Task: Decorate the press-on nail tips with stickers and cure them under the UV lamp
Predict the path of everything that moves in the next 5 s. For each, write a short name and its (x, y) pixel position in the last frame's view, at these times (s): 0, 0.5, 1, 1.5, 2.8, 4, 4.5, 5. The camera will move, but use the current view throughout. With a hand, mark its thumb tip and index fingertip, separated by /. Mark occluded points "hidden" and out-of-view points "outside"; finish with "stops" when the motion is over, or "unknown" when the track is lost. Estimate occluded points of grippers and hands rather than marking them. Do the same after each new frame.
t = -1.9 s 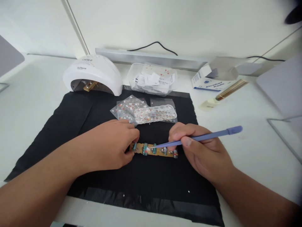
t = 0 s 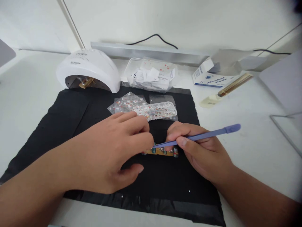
purple tweezers: (199, 137) (197, 137) (197, 137) (201, 130) (204, 126) (204, 123) stops
left hand: (138, 158)/(141, 155) (138, 152)/(142, 158) (139, 148)/(144, 158) (139, 147)/(145, 158) (138, 145)/(146, 155) (143, 151)/(143, 155) (145, 151)/(143, 153) (143, 154)/(147, 148)
right hand: (177, 136)/(170, 140) (176, 136)/(169, 140) (175, 136)/(169, 139) (182, 127)/(178, 130) (184, 122)/(182, 124) (187, 118)/(185, 121) (190, 116)/(187, 119) (190, 116)/(186, 119)

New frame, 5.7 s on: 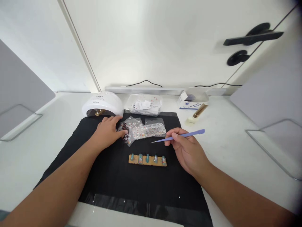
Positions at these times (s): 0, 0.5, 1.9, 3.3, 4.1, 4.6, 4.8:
left hand: (125, 130)/(122, 118) (129, 132)/(127, 118) (130, 136)/(127, 115) (129, 138)/(127, 118) (130, 137)/(128, 116) (126, 129)/(128, 116) (125, 129)/(128, 117)

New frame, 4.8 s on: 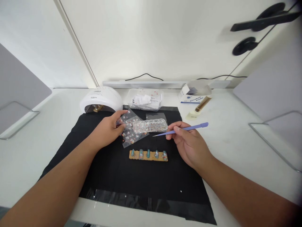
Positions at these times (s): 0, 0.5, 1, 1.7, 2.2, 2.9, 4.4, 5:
purple tweezers: (182, 131) (185, 131) (208, 142) (205, 136) (196, 134) (188, 133) (211, 166) (202, 164)
clear nail sticker sheet: (130, 126) (132, 125) (156, 145) (149, 142) (132, 119) (171, 125) stops
clear nail sticker sheet: (134, 138) (134, 138) (134, 138) (134, 138) (134, 138) (134, 132) (152, 155) (149, 156)
left hand: (125, 124)/(127, 113) (126, 123)/(128, 114) (136, 143)/(145, 136) (130, 132)/(137, 133) (122, 115)/(126, 110) (134, 134)/(130, 114) (140, 151)/(144, 134) (143, 150)/(147, 140)
right hand: (172, 127)/(170, 128) (177, 125)/(174, 128) (201, 141)/(192, 144) (201, 131)/(191, 134) (187, 130)/(181, 132) (177, 128)/(173, 131) (189, 168)/(178, 162) (180, 165)/(170, 162)

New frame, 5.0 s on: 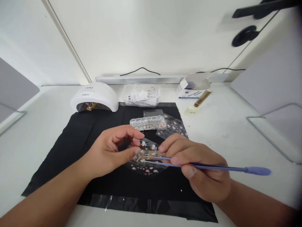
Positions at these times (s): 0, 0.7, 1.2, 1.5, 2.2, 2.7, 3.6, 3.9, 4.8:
purple tweezers: (207, 166) (207, 161) (203, 157) (203, 158) (202, 159) (199, 158) (198, 161) (196, 150) (181, 147)
clear nail sticker sheet: (147, 158) (153, 164) (154, 173) (154, 178) (155, 181) (156, 181) (149, 178) (125, 134) (125, 122)
left hand: (141, 150)/(144, 140) (143, 152)/(149, 145) (146, 158)/(152, 158) (145, 164)/(152, 164) (145, 166)/(153, 166) (146, 167)/(154, 166) (144, 161)/(140, 165) (120, 116)/(118, 118) (135, 162)/(137, 151)
right hand: (181, 167)/(170, 166) (187, 159)/(176, 152) (189, 159)/(177, 158) (190, 160)/(177, 161) (192, 163)/(178, 165) (190, 161)/(177, 163) (191, 165)/(175, 165) (181, 147)/(171, 149) (163, 144)/(156, 147)

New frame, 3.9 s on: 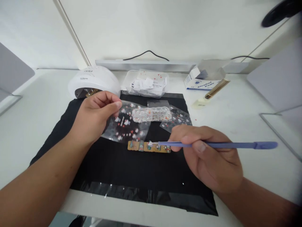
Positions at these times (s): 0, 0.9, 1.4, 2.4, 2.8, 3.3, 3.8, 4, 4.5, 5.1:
purple tweezers: (214, 145) (190, 141) (195, 145) (190, 146) (189, 146) (200, 132) (197, 130) (194, 130) stops
clear nail sticker sheet: (126, 123) (128, 111) stops
left hand: (122, 103)/(120, 106) (136, 153)/(139, 143) (140, 141)/(141, 140) (135, 146)/(136, 152) (135, 145)/(138, 151) (141, 147)/(144, 141) (149, 149)/(150, 143) stops
right hand: (193, 140)/(182, 142) (169, 136)/(161, 139) (176, 141)/(166, 141) (172, 144)/(162, 146) (170, 145)/(162, 147) (180, 130)/(177, 131) (175, 129)/(172, 130) (173, 129)/(170, 131) (171, 129)/(168, 131) (171, 129)/(168, 130)

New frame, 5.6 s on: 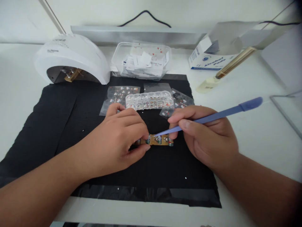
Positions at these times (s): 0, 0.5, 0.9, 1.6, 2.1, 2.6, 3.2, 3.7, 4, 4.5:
purple tweezers: (209, 119) (208, 118) (208, 118) (205, 109) (211, 101) (218, 100) (219, 99) (221, 98) (219, 98) (213, 101)
left hand: (146, 140)/(144, 143) (146, 141)/(144, 142) (148, 141)/(147, 143) (150, 142)/(154, 143) (143, 134)/(155, 136) (140, 134)/(151, 145) (141, 133)/(152, 143) (133, 121)/(144, 126) (118, 105)/(120, 99) (127, 109)/(112, 83)
right hand: (177, 119)/(173, 122) (174, 119)/(171, 122) (175, 119)/(172, 120) (184, 103)/(181, 108) (203, 92)/(198, 97) (204, 90)/(200, 94) (204, 91)/(201, 93) (205, 91)/(205, 93) (205, 90)/(201, 97) (199, 92)/(187, 101)

